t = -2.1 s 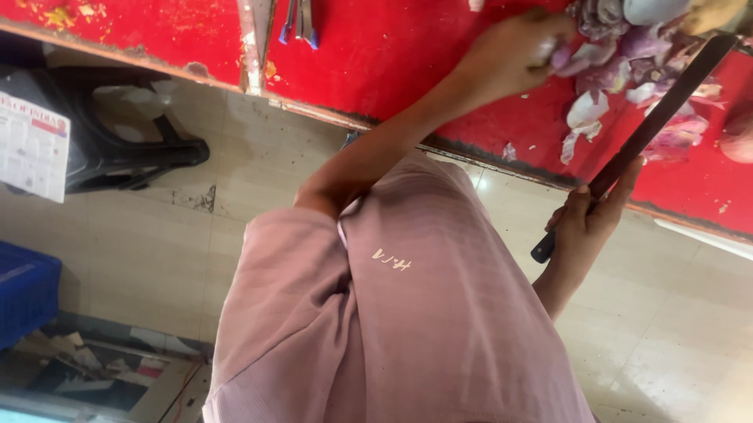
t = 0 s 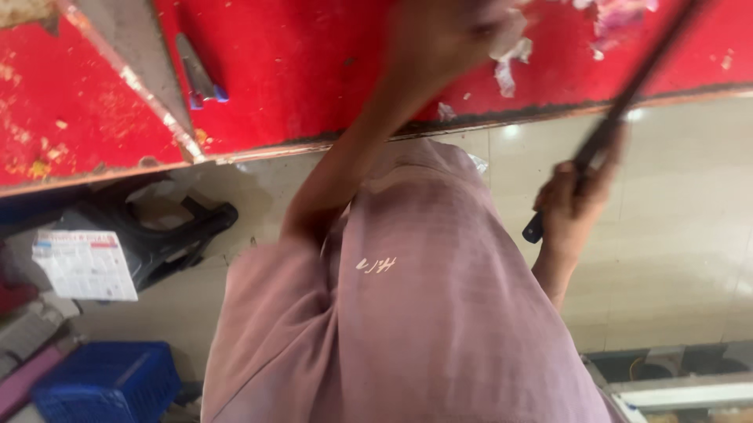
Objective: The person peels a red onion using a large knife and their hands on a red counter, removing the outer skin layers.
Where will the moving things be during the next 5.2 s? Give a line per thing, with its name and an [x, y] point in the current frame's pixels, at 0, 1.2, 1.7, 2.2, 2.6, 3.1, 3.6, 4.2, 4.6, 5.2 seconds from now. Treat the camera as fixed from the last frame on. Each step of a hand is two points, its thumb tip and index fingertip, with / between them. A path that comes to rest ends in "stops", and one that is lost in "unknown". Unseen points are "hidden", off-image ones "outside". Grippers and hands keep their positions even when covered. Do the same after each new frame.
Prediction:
large knife with dark handle: [612, 118] [485, 61] [360, 98] [364, 97] [366, 95] [405, 94] [446, 83] [492, 81] [469, 87] [499, 74]
red onion: [488, 16] [331, 67] [321, 73] [331, 76] [329, 78] [291, 89] [221, 97] [245, 99] [227, 103] [261, 88]
left hand: [447, 32]/[432, 5] [352, 92]/[313, 41] [355, 95]/[297, 49] [359, 95]/[306, 54] [355, 94]/[303, 57] [319, 100]/[262, 72] [254, 101]/[185, 91] [279, 103]/[211, 90] [266, 105]/[189, 96] [294, 98]/[215, 74]
right hand: [575, 168]/[636, 137] [462, 143]/[463, 90] [400, 155]/[376, 99] [408, 173]/[385, 114] [403, 163]/[385, 110] [451, 160]/[436, 116] [474, 160]/[467, 112] [475, 179]/[483, 178] [485, 171]/[491, 169] [490, 168]/[493, 169]

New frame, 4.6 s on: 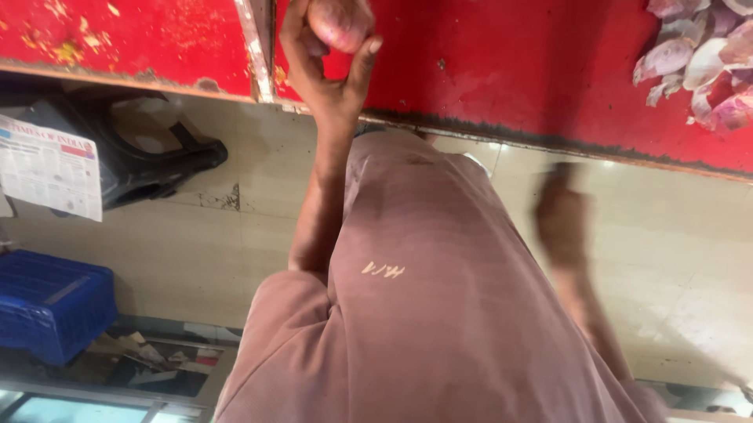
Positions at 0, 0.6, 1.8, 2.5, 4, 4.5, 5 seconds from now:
large knife with dark handle: [562, 88] [611, 84] [504, 24] [535, 63] [536, 62] [544, 60] [534, 43]
red onion: [340, 21] [390, 16] [427, 12] [473, 32] [501, 22] [510, 29] [509, 28]
left hand: [379, 38]/outside [416, 40]/outside [456, 43]/outside [477, 69]/[477, 1] [500, 61]/outside [503, 62]/outside [504, 60]/outside
right hand: [548, 178]/[551, 178] [563, 176]/[564, 178] [532, 90]/[531, 62] [528, 126]/[534, 105] [522, 138]/[557, 82] [537, 140]/[557, 81] [515, 123]/[548, 67]

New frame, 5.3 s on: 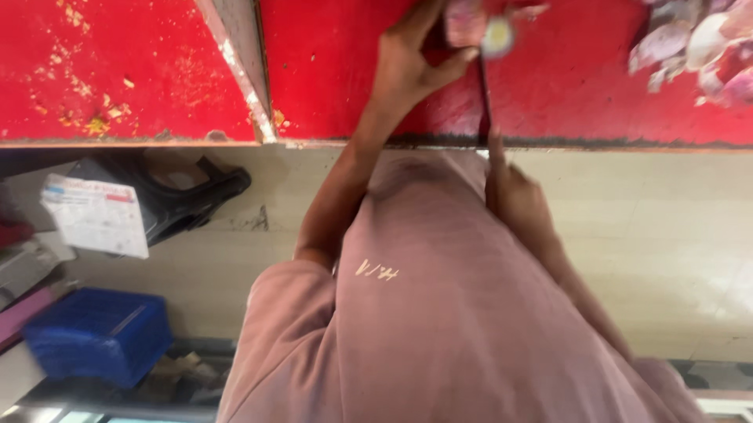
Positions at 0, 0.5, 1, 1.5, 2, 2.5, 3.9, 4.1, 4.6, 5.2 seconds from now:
large knife with dark handle: [484, 82] [497, 40] [487, 30] [487, 56] [486, 65] [554, 39] [502, 57] [513, 54] [539, 47] [447, 116]
red onion: [465, 24] [459, 22] [463, 21] [465, 17] [459, 37] [452, 55] [464, 116] [456, 71] [459, 109] [456, 137]
left hand: [472, 60]/outside [465, 58]/outside [466, 57]/outside [470, 51]/outside [465, 68]/outside [452, 88]/[441, 14] [459, 165]/[483, 81] [461, 115]/[460, 59] [451, 145]/[457, 80] [444, 157]/[462, 115]
right hand: [492, 176]/[502, 128] [503, 115]/[520, 50] [490, 120]/[505, 57] [490, 139]/[504, 79] [500, 156]/[507, 105] [548, 110]/[570, 77] [522, 126]/[522, 148] [594, 115]/[576, 143] [521, 153]/[562, 109] [471, 171]/[497, 146]

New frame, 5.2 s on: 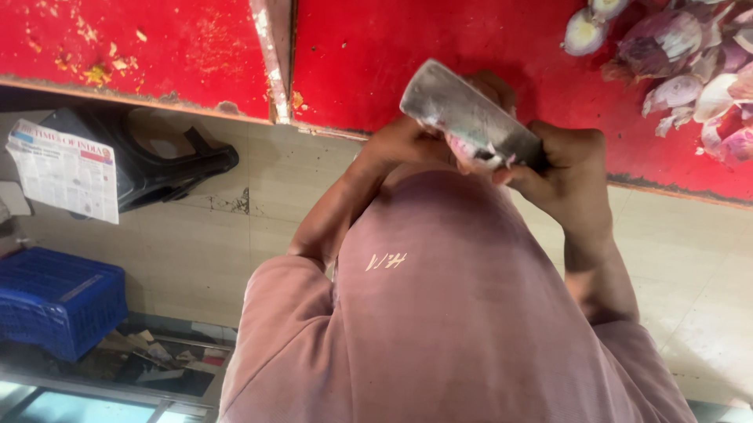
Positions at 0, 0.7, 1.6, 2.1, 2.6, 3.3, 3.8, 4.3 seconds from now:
large knife with dark handle: [476, 121] [503, 87] [479, 70] [513, 57] [470, 120] [578, 67] [570, 64] [553, 68]
red onion: [476, 143] [486, 129] [491, 121] [470, 89] [493, 102] [514, 114] [509, 112] [473, 66]
left hand: [461, 161]/[486, 123] [473, 149]/[485, 90] [476, 84]/[503, 68] [442, 51]/[461, 36] [489, 86]/[505, 73] [506, 126]/[509, 81] [490, 144]/[491, 91] [439, 37]/[457, 29]
right hand: [495, 178]/[517, 158] [532, 160]/[525, 155] [483, 152]/[521, 132] [529, 111]/[566, 130] [483, 155]/[545, 139] [527, 160]/[538, 134] [527, 148]/[515, 135] [572, 130]/[547, 124]

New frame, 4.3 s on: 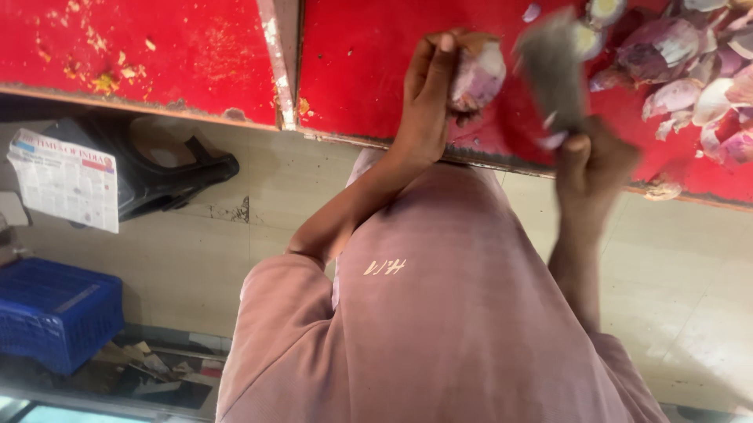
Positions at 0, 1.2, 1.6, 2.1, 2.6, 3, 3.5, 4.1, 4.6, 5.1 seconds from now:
large knife with dark handle: [555, 76] [543, 68] [532, 75] [524, 77] [458, 87] [548, 72] [508, 63] [483, 151] [540, 67] [513, 80]
red onion: [476, 74] [478, 90] [491, 115] [499, 112] [499, 82] [468, 71] [487, 107] [506, 77] [513, 116] [500, 85]
left hand: [445, 46]/[461, 38] [447, 48]/[501, 61] [474, 69]/[519, 68] [477, 78]/[491, 72] [468, 82]/[465, 66] [434, 41]/[479, 53] [465, 65]/[498, 56] [468, 52]/[498, 42] [512, 93]/[521, 71] [481, 52]/[497, 41]
right hand: [574, 138]/[549, 132] [506, 143]/[560, 124] [497, 150]/[531, 127] [490, 147]/[553, 136] [477, 137]/[529, 135] [547, 127]/[571, 136] [484, 121]/[528, 110] [512, 167]/[540, 178] [510, 157]/[563, 129] [474, 176]/[507, 173]

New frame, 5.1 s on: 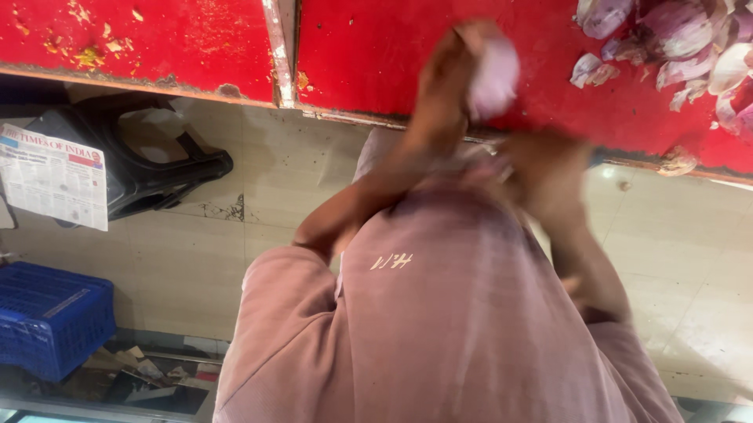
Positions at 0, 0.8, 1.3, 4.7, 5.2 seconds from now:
large knife with dark handle: [504, 71] [463, 92] [611, 41] [633, 57] [573, 24]
red onion: [492, 76] [500, 78] [443, 47] hidden hidden
left hand: [472, 43]/[488, 33] [471, 63]/[493, 43] [430, 33]/[435, 15] [711, 32]/outside [503, 71]/outside
right hand: [468, 168]/[501, 164] [472, 144]/[509, 124] [638, 80]/[618, 108] [579, 48]/[589, 34] [583, 58]/[592, 58]

